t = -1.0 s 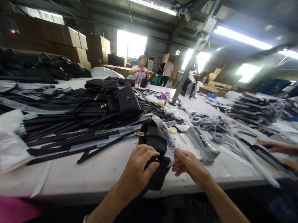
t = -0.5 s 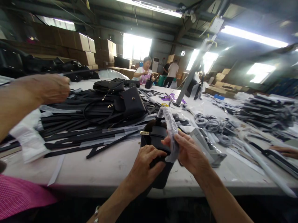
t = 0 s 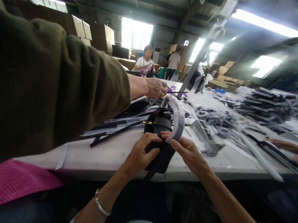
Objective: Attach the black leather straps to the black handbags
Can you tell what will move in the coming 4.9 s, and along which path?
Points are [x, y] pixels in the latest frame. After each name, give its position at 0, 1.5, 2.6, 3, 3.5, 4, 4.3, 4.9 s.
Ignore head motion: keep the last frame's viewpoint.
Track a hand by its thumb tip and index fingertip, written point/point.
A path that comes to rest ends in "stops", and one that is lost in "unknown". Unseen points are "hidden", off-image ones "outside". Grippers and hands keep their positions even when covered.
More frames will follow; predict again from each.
black strap with plastic-wrapped middle: [179, 119] [181, 119] [176, 114] [182, 115] [175, 110] [181, 111] [179, 113] [180, 114]
left hand: [158, 149]/[162, 143] [162, 154]/[169, 141] [170, 140]/[165, 151] [174, 142]/[172, 146] [171, 140]/[170, 143] [169, 150]/[173, 148] [168, 151]/[170, 150] [164, 150]/[166, 152]
right hand: [168, 142]/[162, 140] [176, 163]/[176, 166] [169, 157]/[169, 158] [171, 156]/[171, 157] [173, 154]/[172, 156] [180, 157]/[178, 158] [174, 156]/[175, 158] [169, 154]/[171, 156]

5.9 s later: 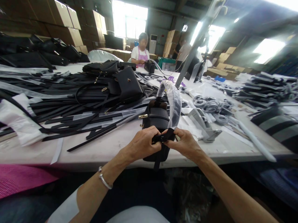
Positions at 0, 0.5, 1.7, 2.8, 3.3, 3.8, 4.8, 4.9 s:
black leather handbag: [156, 131] [155, 130] [159, 131] hidden [149, 131] stops
black strap with plastic-wrapped middle: [175, 102] [171, 100] [161, 104] [164, 106] stops
small translucent plastic sleeve: hidden hidden hidden hidden [193, 127] [189, 154] [145, 178] [144, 177]
left hand: [157, 142]/[159, 142] [156, 138]/[160, 131] [152, 137]/[148, 119] unknown
right hand: [166, 141]/[162, 135] [166, 140]/[162, 131] [153, 132]/[162, 136] unknown

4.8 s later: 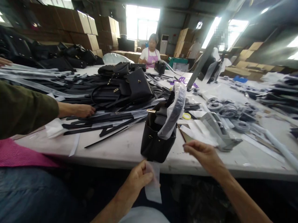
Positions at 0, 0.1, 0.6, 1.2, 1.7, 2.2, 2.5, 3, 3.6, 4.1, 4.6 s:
small translucent plastic sleeve: [153, 181] [152, 180] [137, 188] [125, 194] [127, 198] [128, 200] [126, 199] [140, 184] [148, 162] [155, 149] [154, 155]
left hand: [155, 172]/[154, 173] [153, 174]/[152, 176] [141, 179]/[137, 185] [127, 184]/[128, 187] [131, 189]/[133, 190] [131, 192]/[132, 193] [131, 190]/[131, 193] [144, 176]/[141, 178] [152, 145]/[151, 149] [152, 150]/[154, 155] [151, 166]/[155, 155]
right hand: [184, 147]/[183, 149] [171, 168]/[172, 169] [152, 168]/[152, 171] [149, 166]/[151, 167] [147, 168]/[148, 169] [146, 169]/[147, 169] [146, 170]/[147, 169] [148, 167]/[147, 166] [159, 144]/[156, 150] [155, 144]/[158, 151] [157, 141]/[160, 150]

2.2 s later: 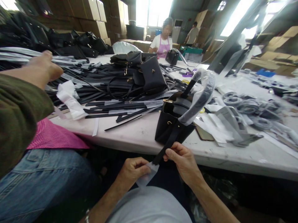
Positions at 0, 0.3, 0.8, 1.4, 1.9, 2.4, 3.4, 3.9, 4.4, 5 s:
black strap with plastic-wrapped middle: [203, 98] [202, 97] [201, 97] [199, 97] [200, 95] [204, 96] [197, 98] [198, 95] [193, 96] [200, 96]
small translucent plastic sleeve: [147, 175] [146, 174] [160, 162] [167, 145] [173, 135] [173, 140] [173, 140] [174, 140] [172, 139] [172, 137]
left hand: [150, 168]/[150, 170] [150, 167]/[150, 169] [162, 157]/[159, 159] [172, 131]/[169, 134] [171, 135]/[173, 140] [169, 149]/[175, 139] [178, 133]/[175, 141] [181, 134]/[176, 140] [179, 133]/[175, 139] [176, 136]/[173, 144]
right hand: [166, 150]/[166, 151] [166, 151]/[166, 151] [169, 148]/[165, 148] [179, 130]/[174, 136] [174, 129]/[177, 137] [178, 127]/[178, 136] [233, 124]/[223, 128] [253, 125]/[251, 127] [259, 141]/[257, 144] [177, 134]/[180, 140]

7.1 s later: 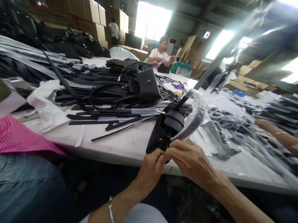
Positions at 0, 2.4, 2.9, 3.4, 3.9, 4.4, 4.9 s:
black leather handbag: [166, 131] [152, 140] [171, 136] [173, 133] [175, 133] [176, 130] [170, 128]
black strap with plastic-wrapped middle: [197, 117] [154, 109] [192, 106] [187, 102] [194, 103] [192, 99] [197, 100]
small translucent plastic sleeve: hidden hidden hidden hidden [196, 132] [208, 138] [162, 173]
right hand: [171, 153]/[169, 159] [185, 148]/[181, 139] [171, 158]/[175, 157] [188, 157]/[185, 159] [194, 135]/[196, 137] [204, 139]/[205, 143] [163, 169]/[161, 172]

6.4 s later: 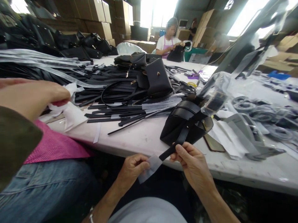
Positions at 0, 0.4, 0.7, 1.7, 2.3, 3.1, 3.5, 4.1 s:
small translucent plastic sleeve: [150, 168] [153, 168] [155, 166] [167, 160] [173, 147] [180, 138] [176, 145] [181, 147]
left hand: [149, 163]/[148, 166] [153, 163]/[153, 166] [152, 164]/[151, 167] [169, 146]/[166, 151] [180, 133]/[176, 138] [181, 140]/[184, 140] [168, 160]/[172, 164] [190, 133]/[187, 143]
right hand: [177, 146]/[174, 147] [175, 148]/[175, 152] [177, 146]/[175, 148] [180, 147]/[173, 142] [186, 130]/[182, 138] [182, 127]/[184, 138] [183, 126]/[183, 136] [188, 128]/[190, 140]

